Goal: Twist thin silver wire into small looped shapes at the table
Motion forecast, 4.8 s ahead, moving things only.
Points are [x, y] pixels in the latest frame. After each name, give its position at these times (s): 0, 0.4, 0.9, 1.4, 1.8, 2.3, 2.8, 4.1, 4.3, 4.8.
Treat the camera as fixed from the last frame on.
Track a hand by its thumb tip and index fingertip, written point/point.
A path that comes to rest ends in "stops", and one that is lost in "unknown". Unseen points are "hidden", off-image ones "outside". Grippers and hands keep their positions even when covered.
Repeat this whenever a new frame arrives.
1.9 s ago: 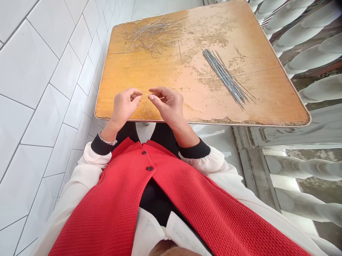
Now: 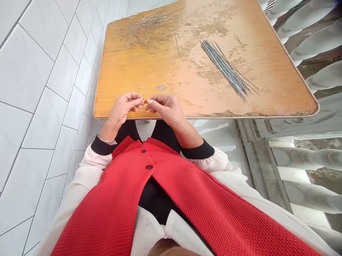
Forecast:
left hand: [143, 99]/[141, 100] [142, 94]/[143, 100] [143, 101]/[143, 103] [142, 100]/[142, 101] [141, 101]/[143, 98] [142, 100]/[143, 100] [141, 95]/[144, 100] [141, 96]/[141, 98] [142, 95]/[141, 98] [137, 85]/[141, 96]
right hand: [145, 100]/[146, 107] [148, 101]/[148, 105] [148, 99]/[148, 106] [150, 102]/[148, 107] [146, 99]/[146, 107] [147, 101]/[147, 106] [147, 102]/[146, 107] [142, 108]/[142, 111] [140, 111]/[140, 113] [144, 105]/[144, 110]

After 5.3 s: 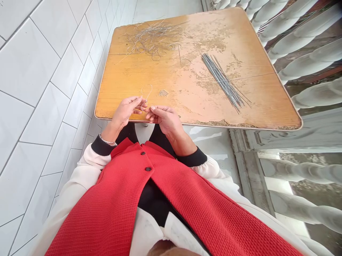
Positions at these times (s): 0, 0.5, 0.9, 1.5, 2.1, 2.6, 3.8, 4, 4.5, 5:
left hand: [144, 95]/[145, 103] [144, 102]/[145, 103] [151, 106]/[152, 106] [151, 113]/[154, 109] [149, 104]/[149, 104] [149, 100]/[149, 101] [148, 98]/[148, 100] [148, 98]/[147, 99] [150, 95]/[149, 97] [147, 95]/[147, 101]
right hand: [148, 107]/[147, 112] [160, 88]/[153, 96] [152, 81]/[151, 94] [153, 81]/[152, 93] [149, 104]/[150, 107] [151, 102]/[148, 108] [152, 101]/[149, 105] [153, 101]/[151, 106] [152, 100]/[148, 104] [149, 100]/[148, 103]

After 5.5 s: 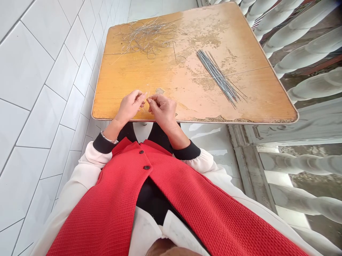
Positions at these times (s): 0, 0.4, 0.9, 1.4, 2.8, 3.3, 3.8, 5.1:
left hand: [145, 93]/[143, 100] [140, 93]/[141, 95] [140, 95]/[141, 99] [141, 94]/[142, 97] [141, 95]/[144, 96] [140, 92]/[143, 94] [140, 94]/[141, 96] [149, 103]/[145, 109]
right hand: [147, 97]/[146, 104] [146, 97]/[148, 104] [147, 99]/[149, 105] [147, 96]/[147, 101] [152, 93]/[148, 88] [146, 102]/[145, 107] [147, 101]/[146, 106] [148, 98]/[148, 101]

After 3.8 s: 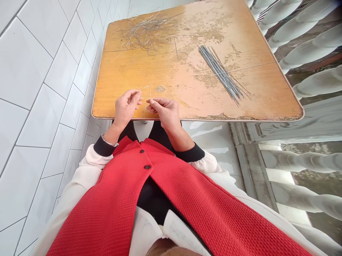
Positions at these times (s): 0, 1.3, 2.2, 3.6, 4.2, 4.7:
thin looped silver wire: [150, 99] [150, 97] [152, 92] [144, 101] [143, 102] [145, 98]
left hand: [140, 92]/[141, 94] [150, 101]/[145, 107] [149, 98]/[148, 106] [146, 90]/[141, 96] [142, 86]/[138, 94] [147, 83]/[143, 94]
right hand: [148, 99]/[146, 104] [148, 96]/[149, 99] [151, 90]/[148, 95] [144, 105]/[143, 106] [146, 106]/[145, 107] [146, 100]/[146, 105]

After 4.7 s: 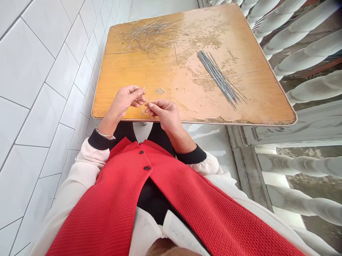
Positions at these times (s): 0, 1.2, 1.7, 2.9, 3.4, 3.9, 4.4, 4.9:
left hand: [147, 85]/[143, 95] [144, 106]/[147, 102] [146, 102]/[146, 104] [145, 92]/[144, 96] [147, 91]/[145, 98] [148, 96]/[144, 100] [148, 98]/[144, 99] [146, 108]/[144, 108]

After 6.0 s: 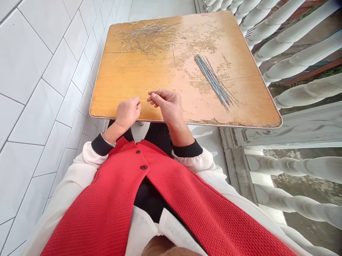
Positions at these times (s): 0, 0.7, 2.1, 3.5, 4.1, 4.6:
thin looped silver wire: [146, 101] [148, 97] [147, 99] [148, 103] [148, 100] [147, 94]
left hand: [137, 106]/[138, 109] [141, 102]/[142, 105] [142, 95]/[143, 102] [143, 96]/[151, 108] [144, 103]/[145, 104] [142, 101]/[147, 97]
right hand: [149, 92]/[147, 96] [152, 91]/[152, 93] [148, 92]/[149, 93] [145, 93]/[147, 95] [148, 90]/[148, 93] [150, 101]/[147, 98]

